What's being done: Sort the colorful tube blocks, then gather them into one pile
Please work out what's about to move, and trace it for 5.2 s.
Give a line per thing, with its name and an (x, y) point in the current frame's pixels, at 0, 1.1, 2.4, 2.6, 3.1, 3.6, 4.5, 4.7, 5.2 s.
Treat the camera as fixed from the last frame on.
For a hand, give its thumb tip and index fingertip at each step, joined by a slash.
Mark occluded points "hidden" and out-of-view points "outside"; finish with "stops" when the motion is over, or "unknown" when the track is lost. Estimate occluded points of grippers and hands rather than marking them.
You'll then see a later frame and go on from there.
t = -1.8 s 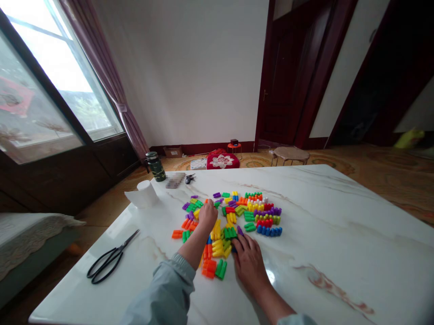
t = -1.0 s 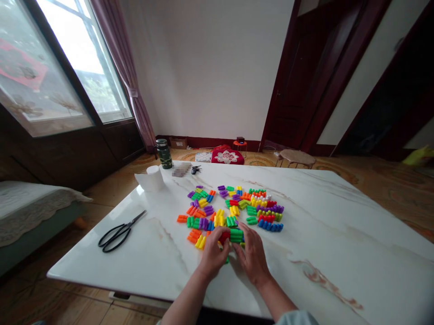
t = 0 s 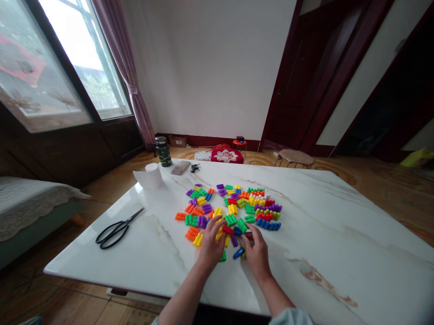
red tube block: (227, 230) (231, 256) stops
yellow tube block: hidden hidden (240, 255) (239, 254) (236, 239) (239, 237) (241, 228) (230, 220) (230, 220)
left hand: (222, 233)/(227, 222) (214, 219)/(213, 212) (239, 244)/(241, 238) (242, 268)/(246, 245) (231, 241)/(238, 240) (230, 241)/(237, 238) (224, 235)/(233, 229) (225, 236)/(232, 231) (233, 241)/(236, 227)
right hand: (246, 235)/(245, 225) (241, 237)/(239, 229) (246, 232)/(243, 227) (245, 233)/(242, 228) (233, 242)/(233, 234) (239, 238)/(237, 235) (245, 233)/(245, 225) (243, 234)/(245, 221) (237, 227)/(233, 216)

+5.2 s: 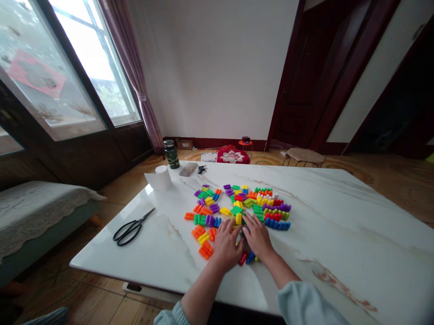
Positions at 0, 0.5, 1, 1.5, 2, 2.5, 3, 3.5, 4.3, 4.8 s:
left hand: (242, 241)/(244, 227) (241, 235)/(243, 227) (217, 273)/(222, 254) (213, 263)/(205, 239) (212, 250)/(214, 240) (213, 247)/(220, 249) (231, 235)/(230, 230) (229, 243)/(229, 228) (236, 233)/(239, 226) (238, 230)/(237, 226)
right hand: (245, 227)/(240, 217) (258, 272)/(246, 251) (253, 261)/(244, 243) (254, 261)/(244, 245) stops

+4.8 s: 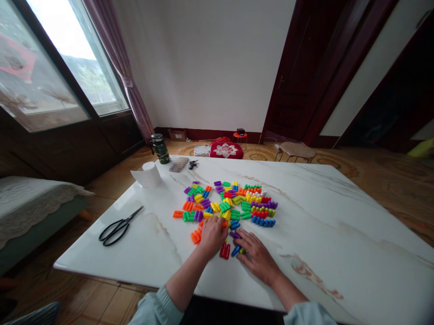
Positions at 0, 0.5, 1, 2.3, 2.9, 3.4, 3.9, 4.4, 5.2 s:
left hand: (225, 227)/(225, 223) (216, 225)/(220, 220) (212, 230)/(215, 226) (214, 230)/(216, 226) (213, 230)/(216, 227) (216, 210)/(214, 198) (218, 241)/(212, 215) (216, 234)/(209, 212) (216, 236)/(209, 213)
right hand: (238, 256)/(233, 242) (238, 256)/(233, 242) (238, 255)/(233, 242) (238, 256)/(233, 242) (238, 255)/(233, 242) (240, 252)/(233, 242) (236, 218)/(232, 213) (260, 200)/(259, 196) (245, 195)/(249, 181)

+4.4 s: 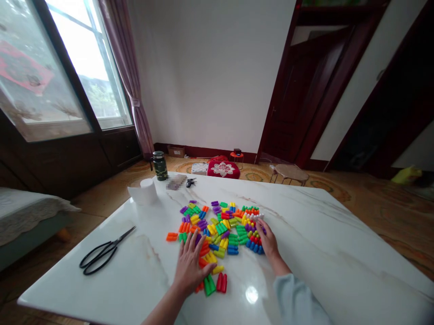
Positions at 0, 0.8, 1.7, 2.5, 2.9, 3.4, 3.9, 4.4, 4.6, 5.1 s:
red tube block: (222, 283) (222, 283) (222, 283) (204, 306) (193, 287) stops
pile of colorful tube blocks: (220, 233) (215, 237) (211, 237) (202, 234) (192, 230) (189, 225) (188, 223) (188, 225) (187, 222) (189, 233)
left hand: (212, 261)/(205, 235) (212, 263)/(205, 235) (212, 262)/(206, 236) (215, 292)/(212, 251) (200, 249)/(197, 237) (242, 217)/(236, 205) (228, 226)/(227, 216) (225, 206)/(223, 203) (226, 207)/(221, 196) (213, 213)/(218, 211)
right hand: (257, 223)/(257, 218) (243, 216)/(247, 202) (219, 212)/(222, 205) (213, 244)/(221, 231) (236, 234)/(238, 224) (243, 239)/(249, 228) stops

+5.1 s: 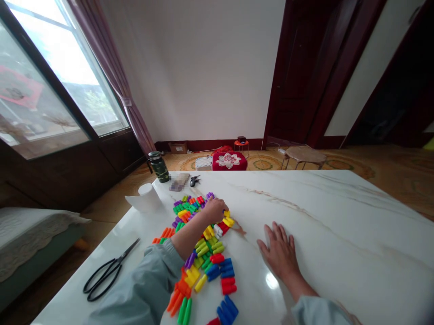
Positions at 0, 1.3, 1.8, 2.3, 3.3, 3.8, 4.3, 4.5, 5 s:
pile of colorful tube blocks: (199, 241) (193, 240) (193, 237) (195, 239) (236, 239) (237, 237) (241, 241) (239, 239) (239, 236)
left hand: (222, 216)/(229, 213) (237, 267)/(236, 248) (226, 304)/(226, 277) unknown
right hand: (262, 240)/(266, 226) (247, 234)/(259, 223) (217, 221)/(222, 212) (212, 222)/(213, 212) (250, 229)/(249, 221) (254, 224)/(252, 219) (256, 222)/(255, 213) (256, 221)/(254, 214) (258, 219)/(255, 213)

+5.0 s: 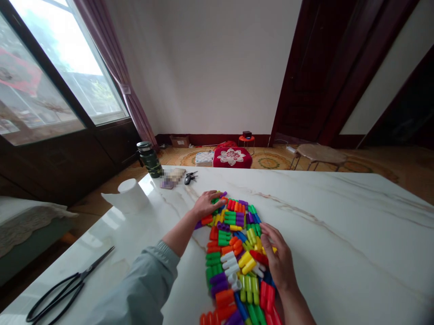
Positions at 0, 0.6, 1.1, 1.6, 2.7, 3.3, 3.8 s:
pile of colorful tube blocks: (237, 255) (242, 260) (242, 261) (239, 259) (235, 259) (237, 259) (235, 286)
left hand: (226, 201)/(225, 195) (232, 232)/(236, 224) (217, 219)/(212, 209) (226, 228)/(216, 209) (225, 226)/(215, 208) (225, 225)/(217, 210) (213, 239)/(206, 220)
right hand: (264, 235)/(260, 225) (272, 232)/(264, 227) (276, 233)/(267, 228) (256, 207)/(256, 200) (216, 207)/(216, 205) (260, 222)/(261, 213) (279, 261)/(279, 239)

